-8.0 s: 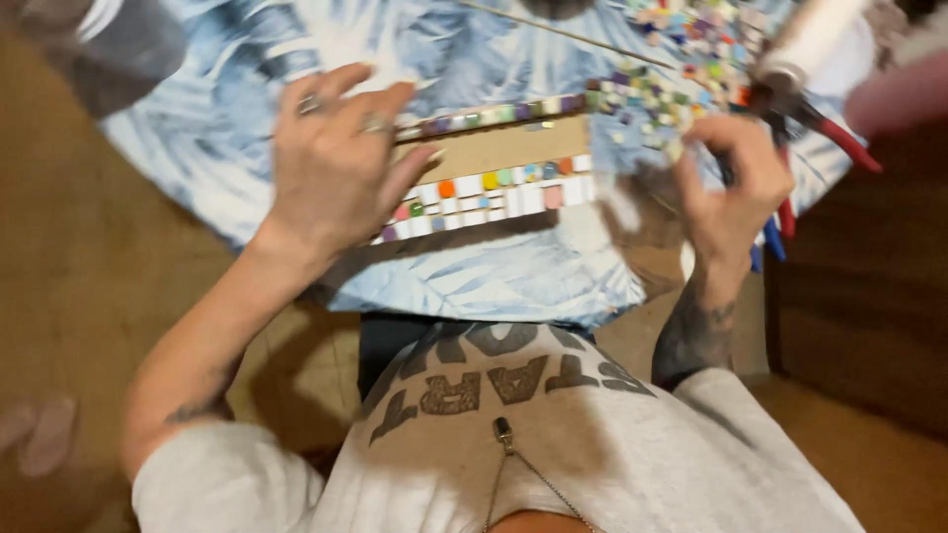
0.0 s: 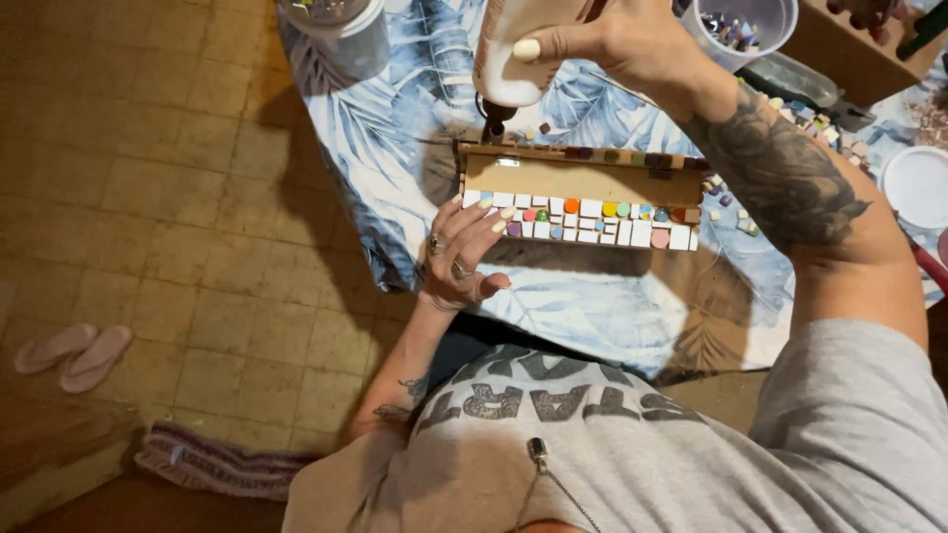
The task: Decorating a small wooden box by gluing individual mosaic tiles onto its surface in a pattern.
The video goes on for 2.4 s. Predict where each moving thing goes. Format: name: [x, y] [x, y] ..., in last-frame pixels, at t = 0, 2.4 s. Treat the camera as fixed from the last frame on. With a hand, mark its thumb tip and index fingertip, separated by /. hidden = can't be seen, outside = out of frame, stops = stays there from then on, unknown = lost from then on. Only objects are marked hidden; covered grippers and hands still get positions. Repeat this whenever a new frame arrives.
white glue bottle with dark nozzle: [521, 44] [525, 67]
right hand: [525, 51]/outside [531, 82]/[534, 27]

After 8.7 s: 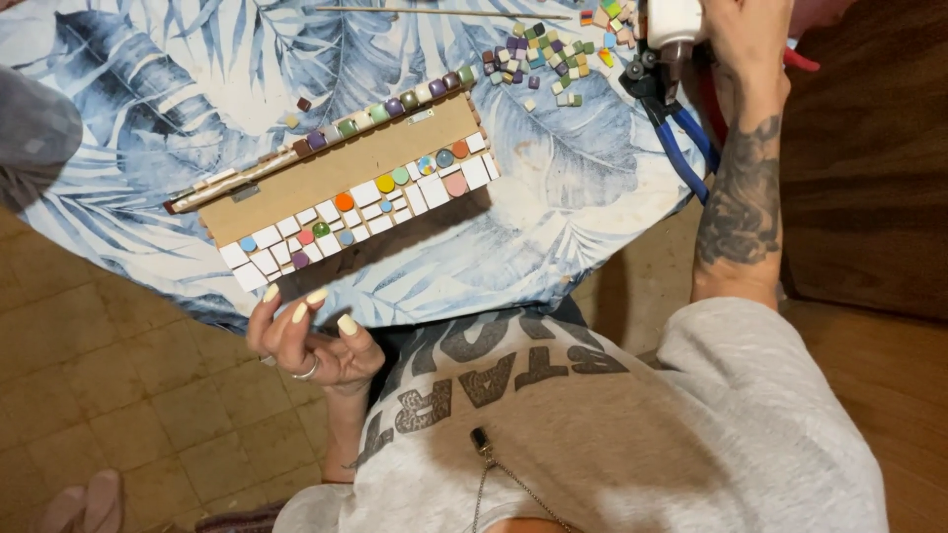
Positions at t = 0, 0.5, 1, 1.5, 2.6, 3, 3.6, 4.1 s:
white glue bottle with dark nozzle: [674, 15] [682, 53] [667, 36] stops
small cream mosaic tile: [529, 105] [529, 105] [529, 105] [529, 105] [529, 105] [529, 113] [460, 98] [260, 175]
left hand: [339, 322]/[304, 314] [339, 323]/[303, 315] [344, 317]/[342, 314] [342, 361]/[327, 339] [345, 379]/[359, 329] [336, 391]/[353, 343] [253, 386]/[295, 344] [224, 393]/[274, 365]
right hand: outside/[729, 4] [720, 41]/[717, 16] [607, 107]/[608, 87] [569, 97]/[574, 88] [556, 139]/[570, 121] [529, 116]/[547, 106] [460, 88]/[468, 67] [256, 176]/[251, 161]

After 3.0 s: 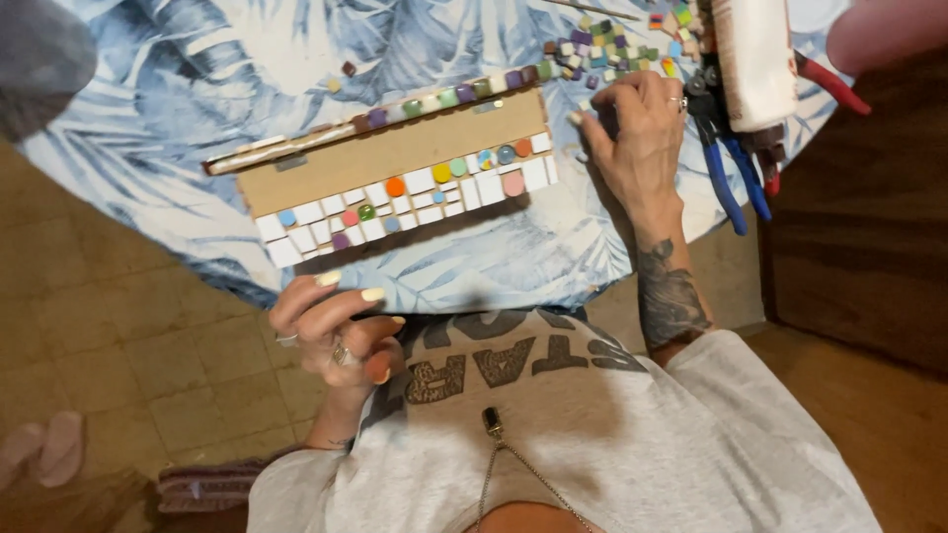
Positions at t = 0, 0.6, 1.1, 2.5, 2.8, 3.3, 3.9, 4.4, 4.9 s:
small cream mosaic tile: [584, 107] [541, 86] [311, 143] [341, 134] [340, 134] [331, 138] [324, 142] [307, 148] [303, 150]
left hand: [380, 385]/[388, 330] [297, 373]/[330, 326] [261, 375]/[302, 344] [349, 132]/[333, 118] [350, 136]/[332, 118] [348, 135]/[328, 121] [344, 135]/[321, 131] [350, 150]/[318, 112] [341, 165]/[309, 124]
right hand: [583, 109]/[605, 102] [545, 75]/[564, 55] [315, 142]/[314, 125] [605, 103]/[636, 86] [540, 124]/[532, 98] [374, 156]/[355, 132] [365, 167]/[349, 132] stops

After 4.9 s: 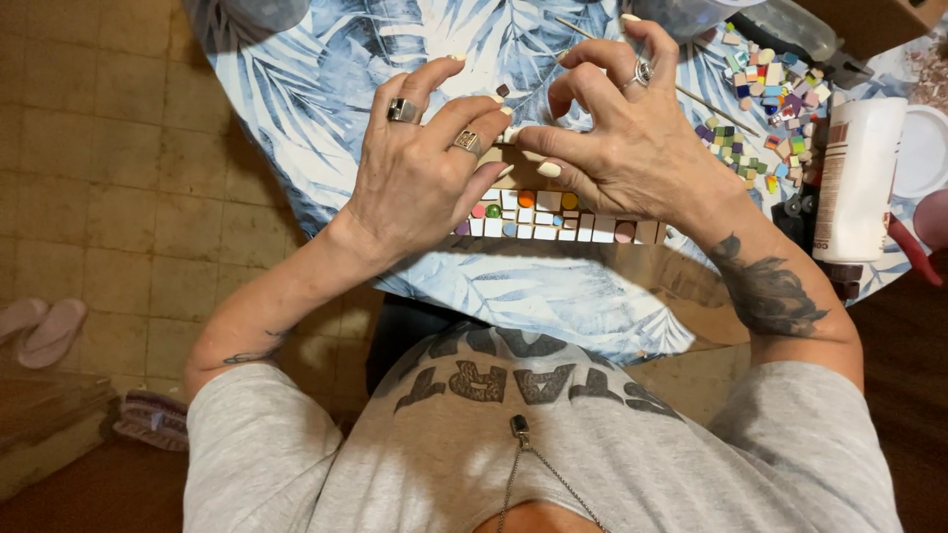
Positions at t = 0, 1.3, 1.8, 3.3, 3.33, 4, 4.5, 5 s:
small cream mosaic tile: [504, 136] [511, 136] [509, 137] [524, 132] stops
left hand: [500, 161]/[502, 119] [506, 139]/[501, 126] [510, 136]/[494, 134] [506, 283]/[549, 281] [519, 285]/[551, 286] [565, 282]/[564, 280] [587, 323]/[539, 307] [584, 330]/[534, 319]
right hand: [539, 164]/[530, 135] [596, 183]/[564, 116] [541, 202]/[526, 136] [884, 220]/[826, 191] [871, 222]/[821, 197] [751, 200]/[758, 180] [754, 178]/[756, 171] [705, 143]/[721, 135]

